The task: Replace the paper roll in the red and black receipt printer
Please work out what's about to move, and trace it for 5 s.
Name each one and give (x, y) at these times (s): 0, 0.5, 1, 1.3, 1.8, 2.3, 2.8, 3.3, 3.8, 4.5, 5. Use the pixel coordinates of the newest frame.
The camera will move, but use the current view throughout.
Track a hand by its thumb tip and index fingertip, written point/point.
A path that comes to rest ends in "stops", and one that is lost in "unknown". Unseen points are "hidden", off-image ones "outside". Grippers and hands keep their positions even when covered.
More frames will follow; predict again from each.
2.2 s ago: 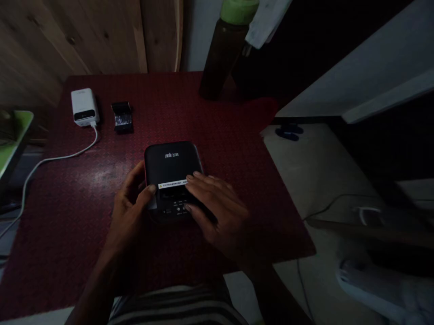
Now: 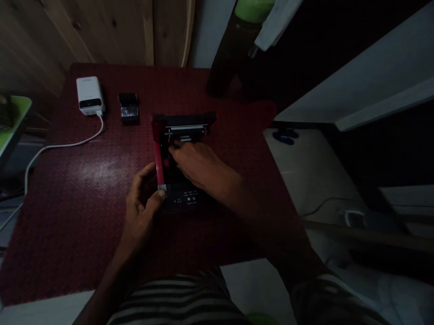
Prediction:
black paper roll with white core: hidden (205, 157) (218, 148) stops
black paper roll with white core: (217, 180) (217, 180) (217, 180) (217, 180) (220, 179) (197, 167) (189, 167) (182, 167) (183, 165) hidden hidden
left hand: (164, 186)/(157, 164) (164, 186)/(157, 164) (165, 185)/(159, 163) (164, 184)/(158, 163) (163, 185)/(158, 163) (164, 186)/(159, 164) (165, 186)/(158, 164) (165, 186)/(157, 165) (150, 120)/(155, 116) (169, 171)/(158, 149) (163, 178)/(156, 160)
right hand: (181, 156)/(170, 160) (205, 162)/(197, 157) (207, 152)/(209, 148) (218, 161)/(216, 144) (218, 184)/(213, 175) (201, 172)/(190, 167) (185, 162)/(174, 167) (186, 176)/(176, 187) (197, 170)/(186, 178) (204, 185)/(190, 191) (218, 190)/(211, 176)

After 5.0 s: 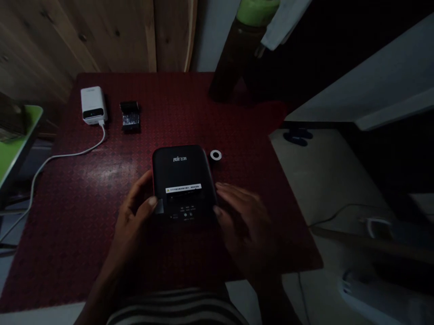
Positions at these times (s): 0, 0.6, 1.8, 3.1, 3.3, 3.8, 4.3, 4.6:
black paper roll with white core: (215, 158) (215, 158) (215, 158) (215, 158) (215, 158) (234, 160) (179, 182) (181, 174)
black paper roll with white core: hidden hidden (178, 175) (219, 204) stops
left hand: (158, 192)/(154, 172) (162, 196)/(153, 172) (160, 202)/(152, 175) (165, 201)/(155, 174) (164, 201)/(154, 174) (163, 202)/(154, 174) stops
right hand: (215, 206)/(207, 193) (211, 216)/(210, 195) (181, 179)/(172, 182) (227, 218)/(217, 191) (247, 193)/(230, 183) (223, 167)/(224, 157) (194, 187)/(176, 187) (185, 175)/(173, 177)

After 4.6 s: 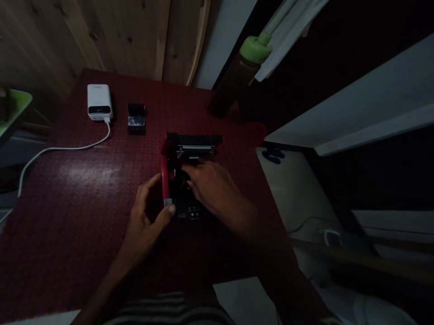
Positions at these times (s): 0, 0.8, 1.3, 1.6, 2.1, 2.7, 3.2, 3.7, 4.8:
red and black receipt printer: (190, 181) (190, 183) (194, 189) (191, 187) (190, 189) (189, 189) (191, 195) (192, 192) (188, 186)
left hand: (173, 202)/(161, 175) (170, 197)/(161, 176) (174, 141)/(174, 154) (177, 188)/(160, 161) (177, 190)/(164, 164) (166, 205)/(161, 177) (172, 209)/(165, 182) (173, 207)/(163, 181) (166, 203)/(161, 178)
right hand: (191, 177)/(179, 178) (191, 193)/(181, 201) (203, 204)/(193, 201) (207, 206)/(197, 203) (202, 211)/(191, 201) (241, 202)/(235, 193) (236, 197)/(231, 189) (238, 196)/(231, 189) (190, 179)/(174, 179)

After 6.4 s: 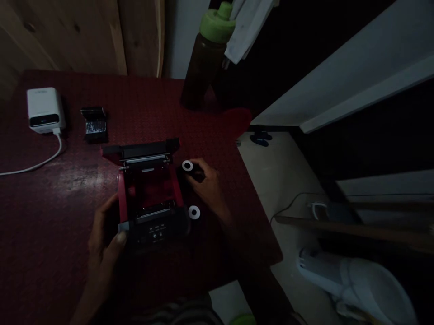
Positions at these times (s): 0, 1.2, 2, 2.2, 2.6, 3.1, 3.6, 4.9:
black paper roll with white core: (194, 215) (149, 195) (145, 197) stops
left hand: (125, 221)/(121, 194) (124, 225)/(121, 195) (125, 224)/(121, 196) (119, 222)/(116, 194) (87, 152)/(111, 140) (129, 210)/(111, 175) (132, 211)/(120, 176) (124, 222)/(117, 190)
right hand: (183, 175)/(182, 163) (155, 191)/(148, 194) (154, 202)/(136, 214) (152, 203)/(145, 215) (162, 206)/(160, 218) (156, 223)/(157, 224) (154, 230)/(154, 221) (175, 234)/(185, 202)

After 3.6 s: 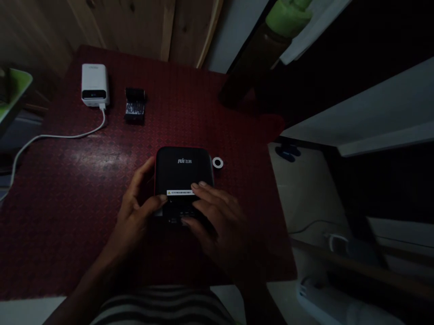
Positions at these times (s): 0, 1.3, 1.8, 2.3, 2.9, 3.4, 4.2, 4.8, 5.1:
red and black receipt printer: (184, 188) (181, 189) (179, 185) (181, 185) (177, 182) (177, 183) (179, 183) stops
black paper roll with white core: (217, 165) (217, 165) (217, 165) (217, 165) (217, 165) (217, 165) (252, 182) (177, 179) (180, 178)
black paper roll with white core: (184, 183) (184, 183) (178, 182) (175, 179) (226, 196) (216, 195) stops
left hand: (167, 191)/(156, 157) (157, 200)/(153, 170) (154, 205)/(151, 174) (153, 205)/(149, 175) (152, 201)/(149, 173) (154, 203)/(149, 174) (153, 202)/(150, 174) stops
right hand: (185, 214)/(187, 205) (200, 223)/(214, 196) (179, 182)/(166, 184) (174, 182)/(166, 178) (219, 198)/(221, 187) (228, 203)/(227, 182) (235, 190)/(233, 171) (182, 176)/(175, 182) (184, 173)/(175, 181)

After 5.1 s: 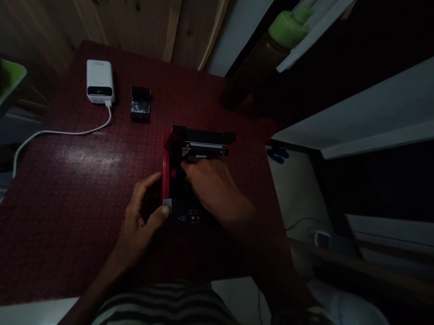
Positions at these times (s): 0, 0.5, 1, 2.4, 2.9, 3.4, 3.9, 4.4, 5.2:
black paper roll with white core: (189, 176) (194, 182) (194, 182) (194, 182) (194, 182) (194, 182) (187, 172) (217, 179) (221, 158)
left hand: (168, 201)/(161, 175) (168, 200)/(162, 174) (168, 130)/(169, 120) (173, 194)/(162, 170) (173, 192)/(162, 169) (171, 194)/(167, 169) (168, 196)/(163, 169) (168, 196)/(164, 168) (166, 194)/(160, 169)
right hand: (192, 171)/(182, 179) (211, 201)/(185, 208) (211, 200)/(198, 204) (200, 225)/(230, 193) (196, 225)/(221, 194) (210, 180)/(192, 175) (188, 169)/(175, 168) (215, 182)/(210, 173) (212, 164)/(216, 152)

